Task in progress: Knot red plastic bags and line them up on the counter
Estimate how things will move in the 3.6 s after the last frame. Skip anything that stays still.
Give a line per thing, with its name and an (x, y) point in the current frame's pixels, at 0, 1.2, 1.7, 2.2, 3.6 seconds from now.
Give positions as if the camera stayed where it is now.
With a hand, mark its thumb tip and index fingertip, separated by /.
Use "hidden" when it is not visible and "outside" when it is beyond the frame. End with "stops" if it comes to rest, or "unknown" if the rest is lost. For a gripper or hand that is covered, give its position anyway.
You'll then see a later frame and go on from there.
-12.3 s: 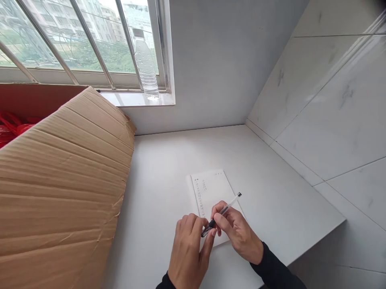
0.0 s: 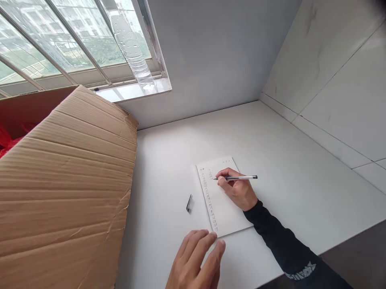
clear ballpoint pen with black grip: (236, 178) (217, 174) (218, 173) (218, 172) (236, 211)
clear and black pen cap: (189, 204) (189, 204) (189, 204) (189, 204) (199, 219)
left hand: (213, 259)/(223, 248) (220, 225)/(229, 222) (220, 223)/(229, 220) (220, 225)/(229, 221) (195, 227)/(198, 219)
right hand: (219, 177)/(217, 179) (217, 179)/(215, 182) (218, 178)/(216, 180) (219, 178)/(218, 182) (222, 203)/(215, 215)

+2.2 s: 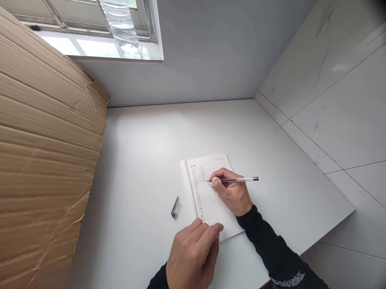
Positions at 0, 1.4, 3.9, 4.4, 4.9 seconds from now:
clear ballpoint pen with black grip: (233, 180) (238, 220) hidden hidden (266, 187)
clear and black pen cap: (176, 207) (187, 229) hidden hidden (278, 205)
left hand: (212, 236)/(224, 231) (183, 244)/(189, 233) unknown
right hand: (214, 179)/(212, 184) (223, 215)/(211, 227) unknown

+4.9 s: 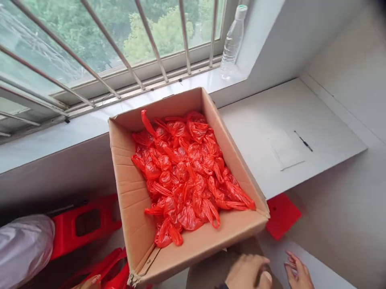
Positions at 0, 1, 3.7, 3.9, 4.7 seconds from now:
left hand: (274, 276)/(271, 264) (176, 286)/(173, 285) outside outside unknown
right hand: (287, 259)/(287, 251) outside unknown

